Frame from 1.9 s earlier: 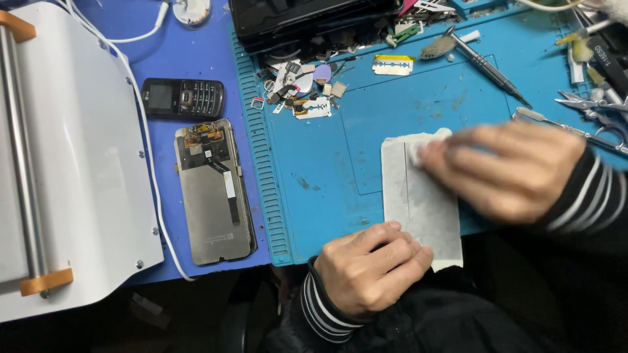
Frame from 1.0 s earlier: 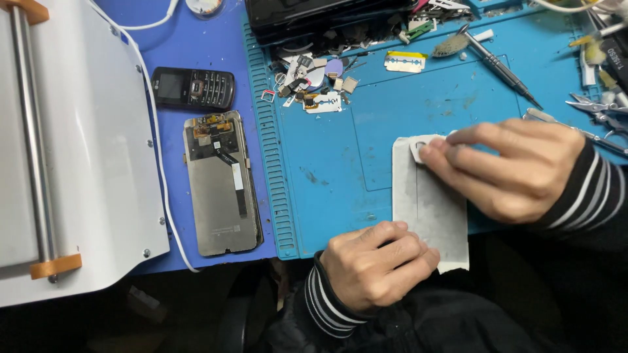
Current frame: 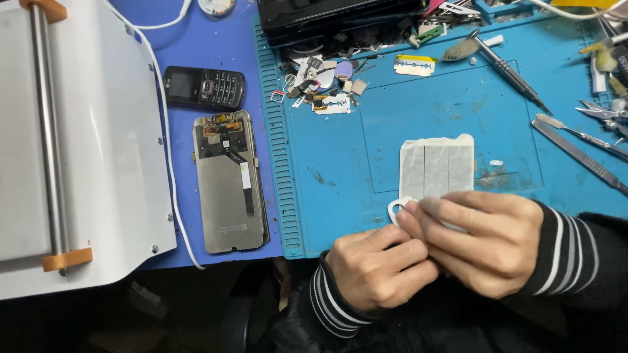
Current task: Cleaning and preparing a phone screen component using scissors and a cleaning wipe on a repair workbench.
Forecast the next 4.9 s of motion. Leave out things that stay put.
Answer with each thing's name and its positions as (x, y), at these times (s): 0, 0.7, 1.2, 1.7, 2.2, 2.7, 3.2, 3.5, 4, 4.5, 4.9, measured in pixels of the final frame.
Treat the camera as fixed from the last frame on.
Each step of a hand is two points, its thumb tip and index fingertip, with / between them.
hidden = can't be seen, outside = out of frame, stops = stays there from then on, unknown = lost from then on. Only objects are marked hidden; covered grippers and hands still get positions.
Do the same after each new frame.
tape-covered phone screen panel: (437, 201) (432, 209) (433, 208) (432, 209) (432, 208) (431, 209) (434, 219) (436, 224) (438, 222) (440, 220) (440, 214)
small white plastic pick: (400, 210) (399, 166) (419, 151) (427, 148) (452, 145) (465, 145) (466, 167) (470, 177) (476, 192) (487, 181) (454, 213)
left hand: (428, 250)/(424, 264) (428, 254)/(437, 256) (429, 254)/(438, 255) (427, 255)/(435, 256) (429, 253)/(434, 257) (427, 250)/(432, 258) (430, 267)/(436, 270) (433, 267)/(431, 276) (435, 268)/(435, 272) (438, 268)/(436, 271) (436, 262)/(438, 267)
right hand: (424, 241)/(405, 214) (410, 182)/(397, 171) (432, 159)/(418, 148) (443, 153)/(434, 147) (460, 154)/(454, 145) (473, 156)/(465, 148) (477, 186)/(464, 168) (484, 200)/(464, 178) (489, 220)/(470, 194) (493, 208)/(477, 183) (470, 246)/(452, 222)

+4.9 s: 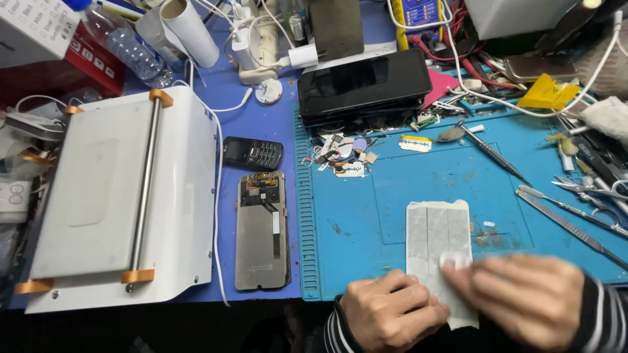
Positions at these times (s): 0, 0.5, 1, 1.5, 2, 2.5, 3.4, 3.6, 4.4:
tape-covered phone screen panel: (441, 262) (432, 250) (434, 253) (434, 253) (429, 257) (387, 252) (430, 263) (422, 261) (424, 264)
small white plastic pick: (453, 262) (416, 237) (408, 237) (407, 246) (466, 169) (463, 180) (463, 181) (459, 177) (451, 186)
left hand: (440, 305)/(442, 309) (424, 292)/(437, 292) (429, 293)/(438, 294) (429, 295)/(442, 293) (426, 300)/(437, 296) (341, 270)/(360, 235) (416, 282)/(410, 283) (415, 281)/(417, 270) (406, 284)/(411, 275)
right hand: (469, 293)/(451, 269) (430, 250)/(412, 241) (415, 246)/(406, 243) (415, 258)/(405, 254) (502, 186)/(480, 164) (492, 192)/(478, 175) (489, 187)/(477, 173) (483, 180)/(474, 168) (472, 183)/(466, 178)

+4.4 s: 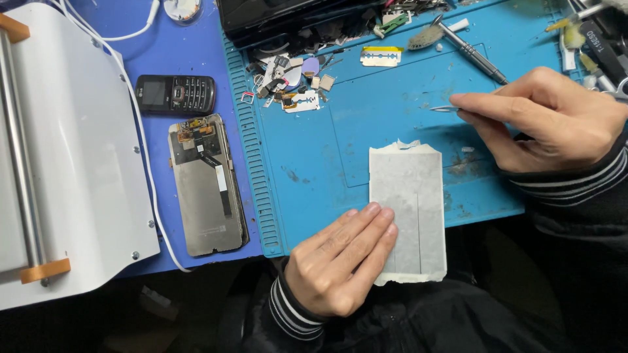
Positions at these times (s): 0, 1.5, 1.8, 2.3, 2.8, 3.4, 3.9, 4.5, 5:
tape-covered phone screen panel: (407, 213) (404, 192) stops
small white plastic pick: (444, 109) (414, 229) (422, 187) (415, 175) (407, 204) (410, 145) (394, 193) (402, 133) (394, 160)
left hand: (386, 238)/(392, 228) (395, 232)/(399, 218) (394, 228)/(397, 219) (384, 225)/(390, 229) (383, 231)/(386, 238) (381, 225)/(381, 238) (381, 231)/(380, 241) (377, 231)/(373, 246) (379, 235)/(375, 248)
right hand: (470, 102)/(463, 97) (438, 255)/(424, 236) (453, 210)/(433, 197) (447, 196)/(427, 180) (443, 225)/(422, 209) (438, 164)/(422, 150) (430, 217)/(408, 198) (424, 149)/(411, 137) (423, 180)/(406, 164)

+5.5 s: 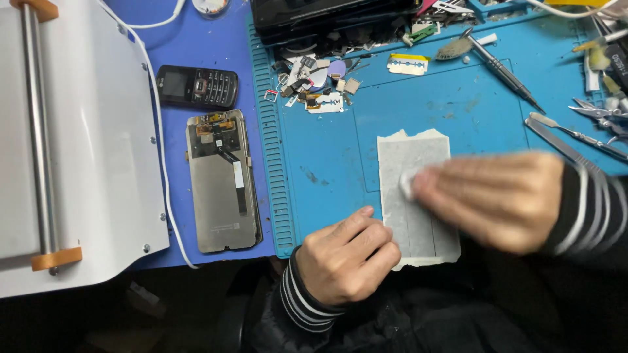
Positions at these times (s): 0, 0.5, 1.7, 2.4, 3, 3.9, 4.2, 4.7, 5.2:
tape-covered phone screen panel: (418, 198) (417, 197) (419, 201) (420, 198) (420, 197) (428, 215) stops
small white plastic pick: (408, 183) (396, 211) (390, 168) (373, 172) (393, 163) (386, 211) (391, 229) (404, 233) (422, 219)
left hand: (390, 237)/(387, 250) (390, 239)/(386, 249) (392, 239)/(384, 255) (391, 239)/(385, 253) (395, 237)/(385, 254) (394, 255)/(388, 267) (398, 250)/(389, 266) (398, 257)/(389, 270) (396, 257)/(386, 273)
right hand: (438, 205)/(420, 189) (427, 238)/(408, 216) (415, 186)/(398, 173) (398, 184)/(382, 170) (412, 181)/(395, 169) (419, 242)/(396, 211) (421, 261)/(397, 233) (431, 259)/(411, 237) (448, 249)/(432, 227)

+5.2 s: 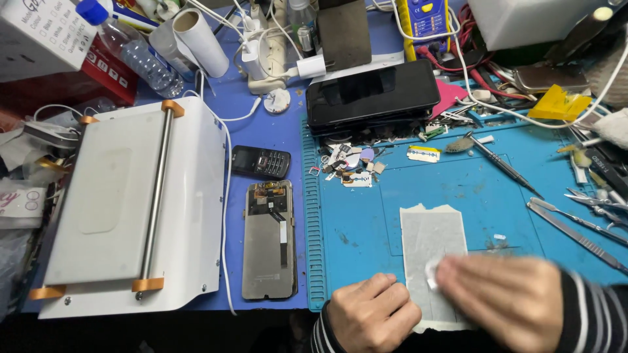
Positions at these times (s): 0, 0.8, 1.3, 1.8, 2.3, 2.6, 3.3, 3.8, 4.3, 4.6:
tape-covered phone screen panel: (437, 268) (437, 265) (435, 265) (432, 257) (431, 254) (430, 252) (429, 254) (430, 253) (425, 250) (426, 246)
small white plastic pick: (433, 273) (441, 265) (435, 243) (439, 227) (435, 214) (405, 253) (401, 227) (403, 218) (410, 235) (404, 275)
left hand: (410, 303)/(401, 317) (410, 297)/(399, 312) (407, 295)/(397, 313) (404, 289)/(396, 307) (403, 285)/(396, 303) (405, 284)/(399, 299) (407, 289)/(400, 303) (404, 286)/(397, 304) (399, 281)/(394, 300) (400, 280)/(396, 298)
right hand: (458, 301)/(442, 280) (470, 297)/(447, 269) (460, 268)/(441, 247) (459, 246)/(446, 231) (452, 232)/(441, 217) (426, 275)/(412, 257) (420, 245)/(407, 230) (423, 232)/(409, 224) (431, 252)/(414, 238) (428, 287)/(414, 269)

